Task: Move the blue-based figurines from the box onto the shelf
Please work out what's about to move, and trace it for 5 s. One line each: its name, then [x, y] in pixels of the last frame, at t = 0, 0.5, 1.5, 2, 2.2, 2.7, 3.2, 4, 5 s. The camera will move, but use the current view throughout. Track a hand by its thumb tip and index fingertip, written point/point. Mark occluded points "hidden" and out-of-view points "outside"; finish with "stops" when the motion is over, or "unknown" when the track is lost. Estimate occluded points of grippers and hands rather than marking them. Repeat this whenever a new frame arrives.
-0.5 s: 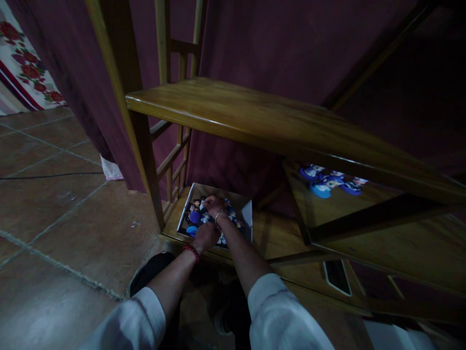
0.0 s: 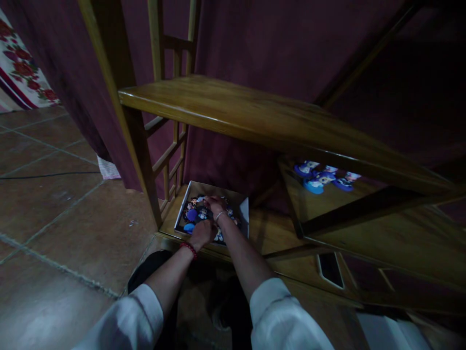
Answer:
left hand: [215, 227]/[215, 230] [216, 228]/[215, 229] [243, 256]/[252, 260] unknown
right hand: [206, 197]/[205, 198] [214, 200]/[215, 202] [232, 222]/[236, 224] [234, 226]/[236, 225] [234, 227]/[237, 226] [234, 229]/[236, 226] [230, 228]/[233, 226] [232, 231]/[234, 229] [234, 232]/[237, 228]

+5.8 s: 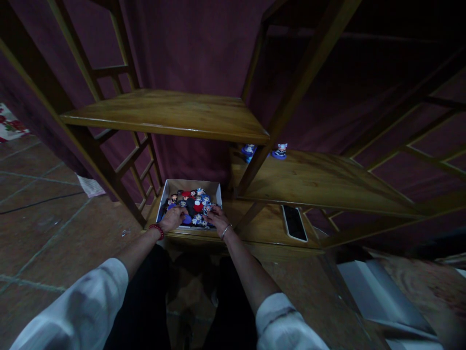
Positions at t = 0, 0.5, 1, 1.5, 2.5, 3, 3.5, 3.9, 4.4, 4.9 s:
left hand: [184, 217]/[188, 216] [185, 219]/[192, 216] [196, 214]/[198, 215] [197, 214]/[198, 216] [195, 213]/[197, 215] [188, 217]/[193, 215] [188, 218]/[191, 215] [196, 223]/[191, 221] [195, 219]/[193, 214] [190, 217]/[191, 208]

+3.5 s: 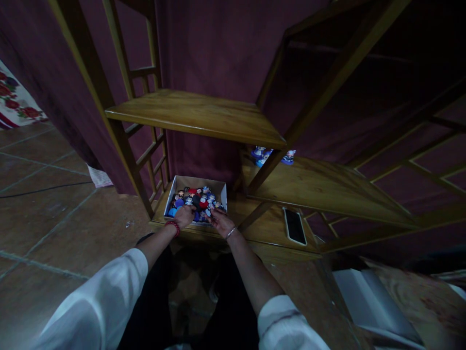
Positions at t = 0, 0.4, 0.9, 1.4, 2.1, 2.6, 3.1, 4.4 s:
right hand: [210, 210]/[213, 210] [210, 211]/[212, 211] [211, 210]/[213, 208] [207, 208]/[210, 205] [204, 208]/[206, 203] [206, 210]/[207, 204] stops

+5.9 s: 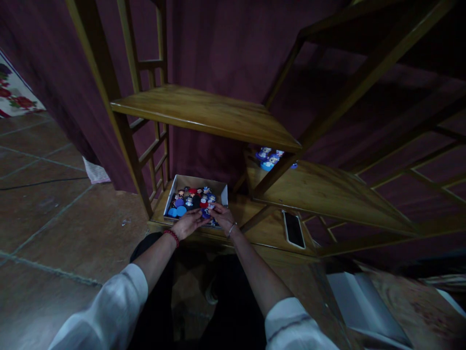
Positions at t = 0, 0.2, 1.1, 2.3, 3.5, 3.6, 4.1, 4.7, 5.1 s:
white cat figurine with blue-purple base: [208, 211] [208, 211] [208, 211] [207, 213] [205, 214] [205, 214] [205, 215] [203, 215] [201, 217]
right hand: [208, 211]/[208, 204] [208, 211]/[208, 204] [209, 210]/[209, 204] [208, 212]/[207, 205] [206, 214]/[203, 208] [206, 215]/[203, 208] [206, 216]/[203, 211] stops

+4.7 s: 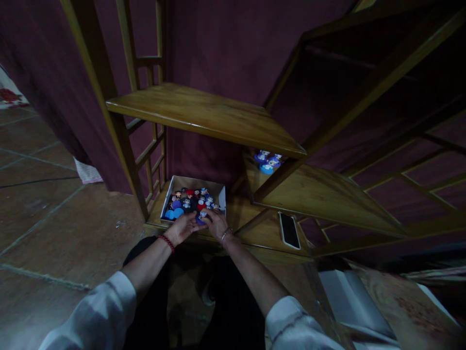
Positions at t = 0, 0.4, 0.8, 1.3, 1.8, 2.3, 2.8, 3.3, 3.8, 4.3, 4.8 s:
white cat figurine with blue-purple base: [202, 218] [199, 220] [199, 218] [200, 216] [208, 219] [211, 222] [217, 224] [229, 230] [245, 238] [269, 246] [308, 246]
left hand: [197, 213]/[200, 215] [197, 216]/[200, 215] [197, 218]/[197, 217] [197, 217]/[197, 216] [205, 220]/[205, 218] [207, 225]/[209, 221] [213, 230]/[213, 222] [226, 236]/[227, 230] [240, 245]/[243, 235] [266, 250]/[268, 242] [306, 252]/[311, 247]
right hand: [203, 219]/[199, 214] [202, 221]/[198, 213] [204, 221]/[201, 210] [205, 219]/[203, 213] [212, 219]/[209, 214] [215, 223]/[211, 216] [221, 225]/[217, 218] [234, 231]/[228, 224] [250, 240]/[244, 233] [275, 251]/[267, 237] [317, 253]/[303, 237]

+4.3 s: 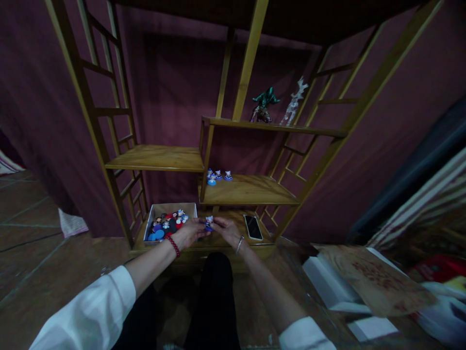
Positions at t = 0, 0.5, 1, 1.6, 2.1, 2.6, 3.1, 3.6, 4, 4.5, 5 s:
white cat figurine with blue-purple base: [209, 225] [223, 215] [235, 199] [239, 187] [241, 183] [240, 178] stops
left hand: [208, 228]/[208, 222] [223, 219]/[224, 215] [235, 204]/[235, 199] [238, 192]/[238, 187] [239, 185]/[239, 182] [237, 186]/[239, 181] [239, 188]/[240, 185] [241, 186]/[240, 184] [239, 185]/[238, 183] [237, 185]/[235, 182] [236, 186]/[234, 182]
right hand: [211, 226]/[209, 221] [225, 217]/[222, 212] [237, 201]/[234, 197] [240, 189]/[238, 186] [240, 184]/[240, 182] [241, 179]/[240, 177] stops

